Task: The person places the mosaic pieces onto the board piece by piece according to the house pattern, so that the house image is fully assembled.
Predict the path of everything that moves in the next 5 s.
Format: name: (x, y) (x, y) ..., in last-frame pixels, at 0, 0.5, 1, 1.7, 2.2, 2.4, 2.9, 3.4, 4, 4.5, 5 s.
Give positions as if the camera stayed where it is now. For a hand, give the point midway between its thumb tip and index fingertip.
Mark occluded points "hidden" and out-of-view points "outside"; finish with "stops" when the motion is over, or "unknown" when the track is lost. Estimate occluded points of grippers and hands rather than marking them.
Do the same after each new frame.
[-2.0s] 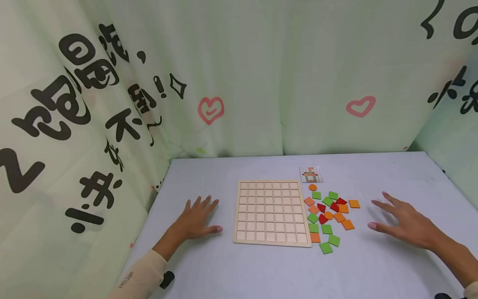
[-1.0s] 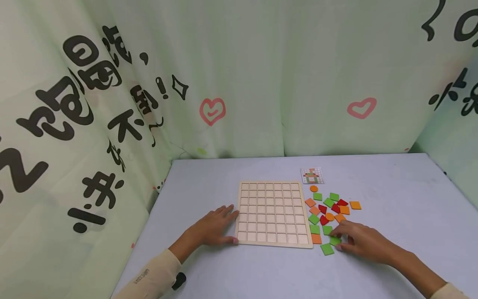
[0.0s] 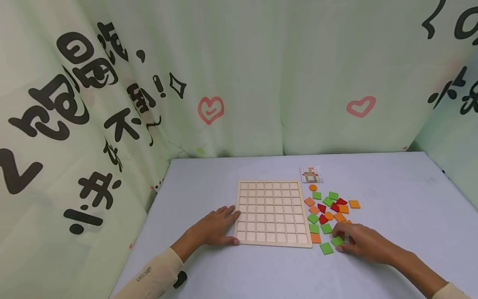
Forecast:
green square tile: (338, 241) (336, 241) (333, 236) (308, 230) (296, 226) (293, 225) (281, 225) (266, 229) (254, 232) (251, 234) (251, 235)
right hand: (337, 243) (337, 243) (334, 237) (312, 229) (301, 225) (299, 224) (286, 225) (272, 229) (260, 232) stops

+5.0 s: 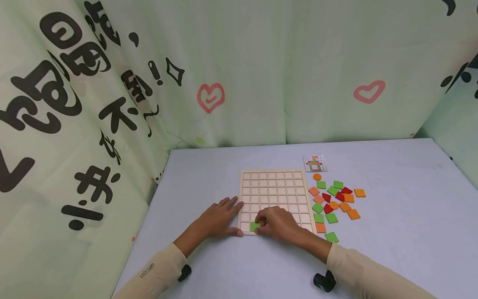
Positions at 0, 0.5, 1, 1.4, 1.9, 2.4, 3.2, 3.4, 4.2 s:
green square tile: (332, 238) (332, 238) (332, 238) (332, 238) (333, 237) (334, 238) (329, 236) (325, 232) (301, 226)
right hand: (262, 225) (266, 225) (304, 225) (328, 233) (332, 238) (333, 239) (330, 235) (327, 232) (306, 225)

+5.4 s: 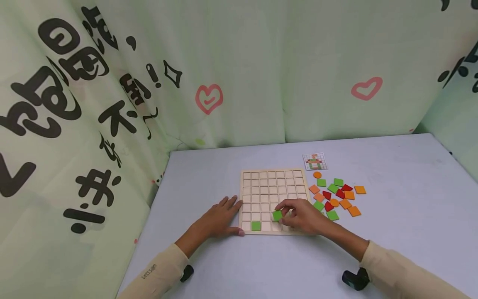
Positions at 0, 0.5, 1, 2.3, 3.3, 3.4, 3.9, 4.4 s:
green square tile: (277, 216) (268, 217) (259, 217) stops
right hand: (283, 215) (275, 215) (267, 216) (262, 215) (277, 214) (284, 212) (325, 208) (336, 215)

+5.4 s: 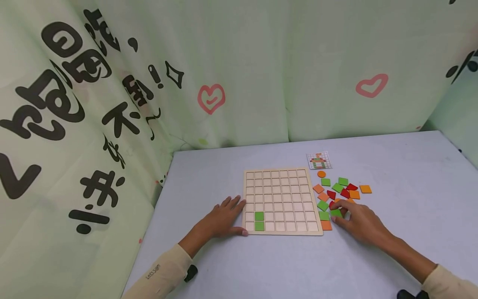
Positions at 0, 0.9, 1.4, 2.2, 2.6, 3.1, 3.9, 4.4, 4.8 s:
green square tile: (336, 213) (318, 208) (304, 208) (282, 206) (276, 206) (267, 207) (260, 206) stops
right hand: (335, 213) (321, 206) (307, 208) (287, 205) (281, 206) (273, 205) (265, 206) stops

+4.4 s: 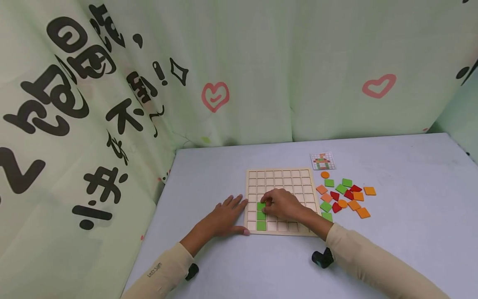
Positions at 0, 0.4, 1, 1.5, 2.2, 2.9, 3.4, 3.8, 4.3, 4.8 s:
orange square tile: (363, 213) (363, 213) (363, 213) (363, 213) (363, 212) (364, 212) (363, 212) (362, 213) (359, 212) (343, 214)
right hand: (267, 205) (267, 205) (271, 206) (293, 210) (344, 207) (366, 212) (366, 212) (365, 213) (358, 213) (344, 213)

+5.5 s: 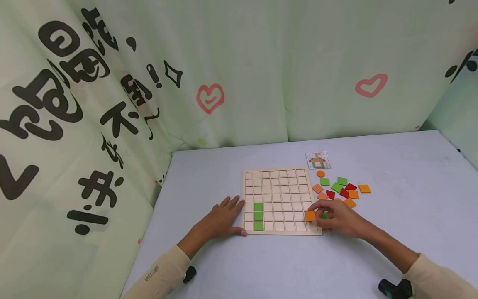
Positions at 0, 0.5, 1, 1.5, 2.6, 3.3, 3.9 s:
orange square tile: (310, 216) (295, 219) (280, 222) (271, 225) stops
right hand: (315, 215) (300, 218) (287, 222) (277, 224) (276, 225) (290, 217) (340, 201)

